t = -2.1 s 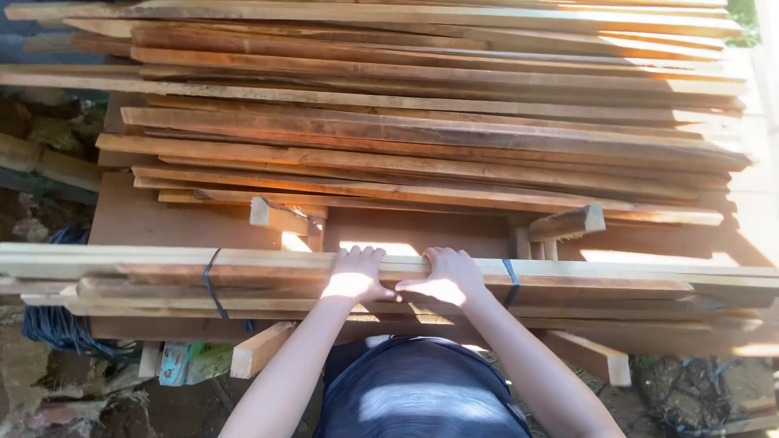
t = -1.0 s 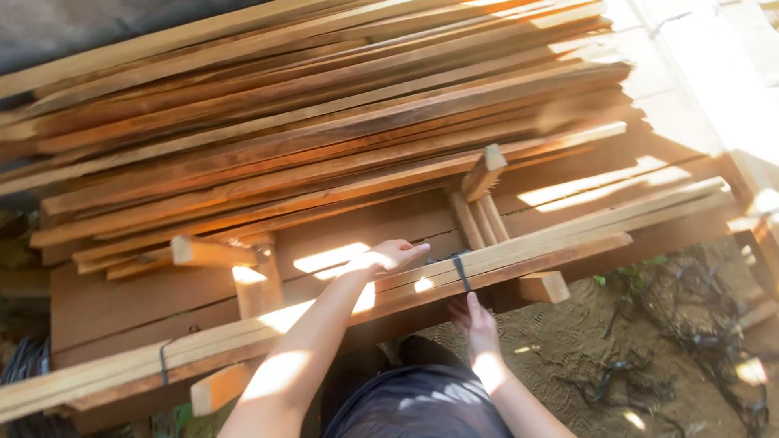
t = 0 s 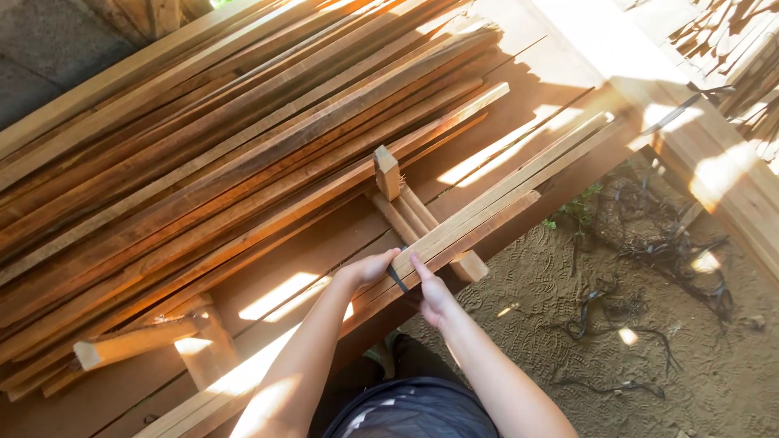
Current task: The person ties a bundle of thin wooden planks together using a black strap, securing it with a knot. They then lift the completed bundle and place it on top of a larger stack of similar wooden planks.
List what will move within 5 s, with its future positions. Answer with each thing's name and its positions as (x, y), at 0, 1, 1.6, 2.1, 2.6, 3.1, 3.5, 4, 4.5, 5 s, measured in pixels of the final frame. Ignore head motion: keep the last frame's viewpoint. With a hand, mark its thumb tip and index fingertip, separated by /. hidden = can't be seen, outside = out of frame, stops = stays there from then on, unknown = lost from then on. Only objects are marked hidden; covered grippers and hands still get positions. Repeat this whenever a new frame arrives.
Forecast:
strapped bundle of wooden planks: (292, 347) (264, 341) (272, 335) (309, 324) (314, 318) (286, 297) (283, 302) (264, 299) (268, 311) (264, 314)
left hand: (403, 249)/(394, 260) (189, 389)/(223, 359) (195, 389)/(223, 361) (222, 384)/(253, 358) (228, 379)/(249, 356) (248, 343)/(267, 331) (239, 333)/(270, 325) (306, 315)/(304, 310) (340, 306)/(316, 257) (351, 305)/(311, 248)
right hand: (414, 251)/(419, 265) (183, 395)/(234, 358) (236, 336)/(237, 333) (287, 311)/(315, 302) (279, 306)/(316, 305) (272, 282)/(313, 255) (270, 283)/(303, 253) (339, 291)/(334, 300) (382, 227)/(385, 245) (376, 210)/(380, 245)

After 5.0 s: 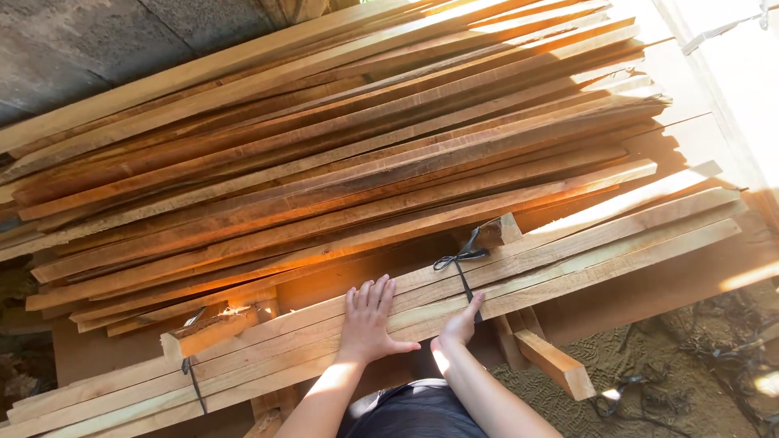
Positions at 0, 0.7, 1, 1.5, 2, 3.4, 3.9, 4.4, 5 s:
left hand: (417, 349)/(394, 282) (420, 287)/(407, 283) (409, 288)/(399, 274) (410, 284)/(394, 272) (462, 273)/(440, 276) (279, 359)/(305, 358) (264, 353)/(297, 358) (280, 361)/(311, 346) (281, 362)/(310, 349)
right hand: (483, 276)/(463, 301) (495, 274)/(478, 296) (488, 273)/(472, 299) (467, 304)/(454, 310) (470, 293)/(460, 295) (344, 303)/(361, 285) (349, 301)/(358, 289) (346, 291)/(358, 283) (345, 305)/(368, 286)

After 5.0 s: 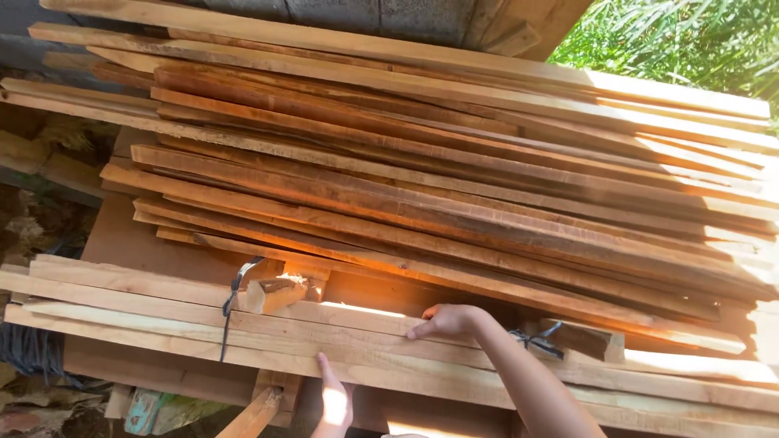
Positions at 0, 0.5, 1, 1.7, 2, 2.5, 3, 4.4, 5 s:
strapped bundle of wooden planks: (377, 353) (381, 356) (386, 349) (434, 434) outside outside outside (700, 423) (730, 430)
left hand: (315, 358)/(337, 354) (317, 357)/(333, 354) (321, 355)/(345, 347) outside/(376, 414) outside outside outside (736, 383)/(668, 362) outside/(702, 359)
right hand: (411, 335)/(426, 322) (411, 335)/(425, 333) (412, 333)/(429, 331) outside/(519, 382) outside outside outside outside outside

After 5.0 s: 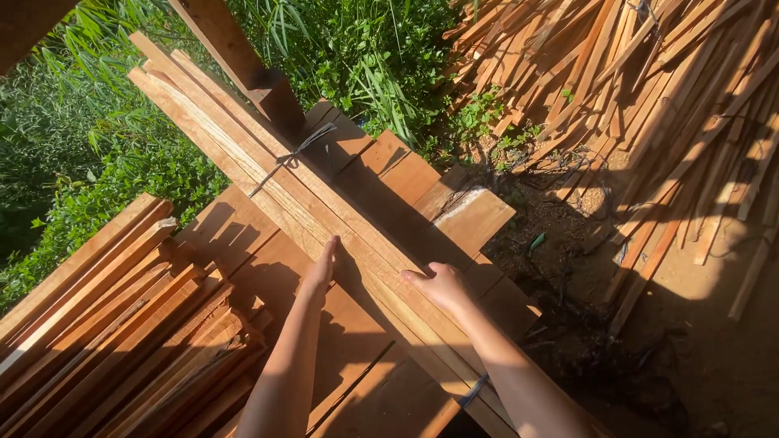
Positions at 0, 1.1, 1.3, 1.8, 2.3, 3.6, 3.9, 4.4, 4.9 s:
strapped bundle of wooden planks: (371, 268) (351, 264) (351, 268) (356, 273) (362, 261) (373, 255) (371, 258) (417, 81) (417, 81)
left hand: (341, 232)/(325, 255) (337, 288)/(347, 288) (339, 294)/(347, 290) (355, 295)/(336, 295) (362, 288)/(347, 288) (413, 325)/(428, 340) (408, 325)/(432, 339) (403, 363)/(383, 345) (351, 406)/(326, 384)
right hand: (407, 275)/(425, 276) (402, 306)/(419, 298) (403, 309)/(420, 301) (415, 314)/(429, 290) (420, 294)/(435, 293) (470, 289)/(471, 295) (465, 301)/(468, 301) (444, 349)/(450, 319) (381, 402)/(380, 368)

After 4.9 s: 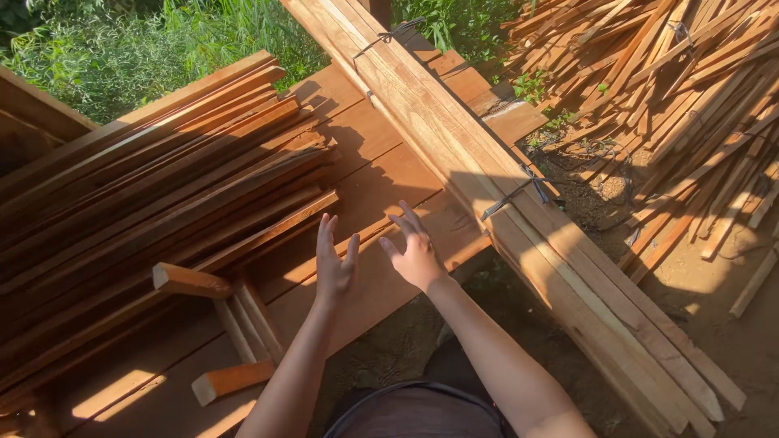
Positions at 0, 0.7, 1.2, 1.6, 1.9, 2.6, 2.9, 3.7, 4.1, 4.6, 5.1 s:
thin reddish wooden plank: (122, 310) (122, 310) (122, 310) (122, 310) (122, 310) (122, 310) (33, 294) outside (69, 341) (122, 323) (107, 330)
left hand: (357, 235)/(336, 216) (271, 197)/(255, 184) (150, 255)/(144, 246) (66, 330)/(65, 318) (64, 339)/(65, 327) (89, 311)/(81, 299) (114, 324)/(94, 305) outside (83, 379)/(84, 363) (139, 352)/(135, 337) (142, 352)/(138, 343)
right hand: (381, 242)/(390, 218) (291, 197)/(290, 174) (173, 229)/(172, 211) (98, 282)/(103, 262) (94, 316)/(108, 296) (140, 273)/(139, 252) (161, 274)/(160, 254) (68, 251)/(52, 231) (148, 327)/(154, 307) (188, 313)/(183, 296) (168, 319)/(182, 303)

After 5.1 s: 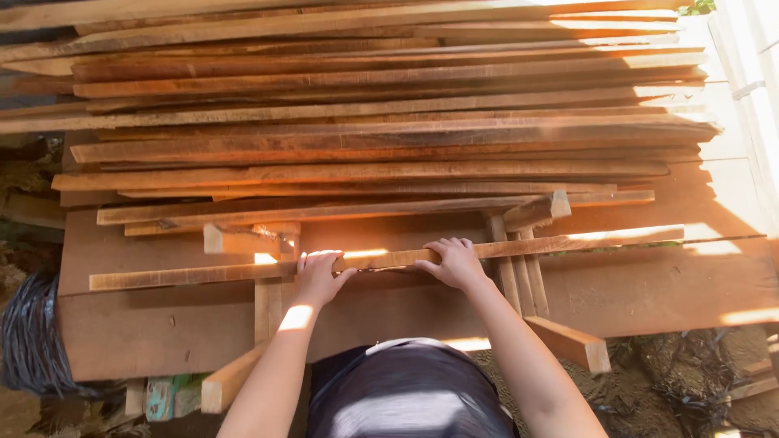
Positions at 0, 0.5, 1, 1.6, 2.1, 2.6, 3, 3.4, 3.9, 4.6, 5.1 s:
thin reddish wooden plank: (389, 259) (394, 311) (387, 310) (382, 310) (389, 310) (388, 310) (381, 314) (386, 310) (384, 313) (392, 310) (392, 310)
thin wooden plank with pointed end: (368, 190) (368, 190) (368, 190) (368, 190) (368, 190) (368, 190) (368, 190) (368, 190) (368, 190) (368, 190) (393, 176)
left hand: (354, 271)/(342, 254) (351, 321)/(344, 303) (351, 321)/(344, 301) (350, 331)/(342, 309) (362, 315)/(352, 298) (361, 321)/(356, 301) (355, 324)/(349, 306) (365, 316)/(357, 301) (361, 302)/(357, 310) (330, 223)/(322, 198) (314, 186)/(307, 167)
right hand: (419, 264)/(426, 250) (424, 316)/(427, 301) (423, 318)/(431, 296) (424, 313)/(436, 296) (416, 320)/(424, 301) (408, 312)/(421, 303) (407, 317)/(418, 301) (405, 310)/(416, 297) (402, 312)/(415, 307) (429, 205)/(431, 184) (444, 187)/(453, 167)

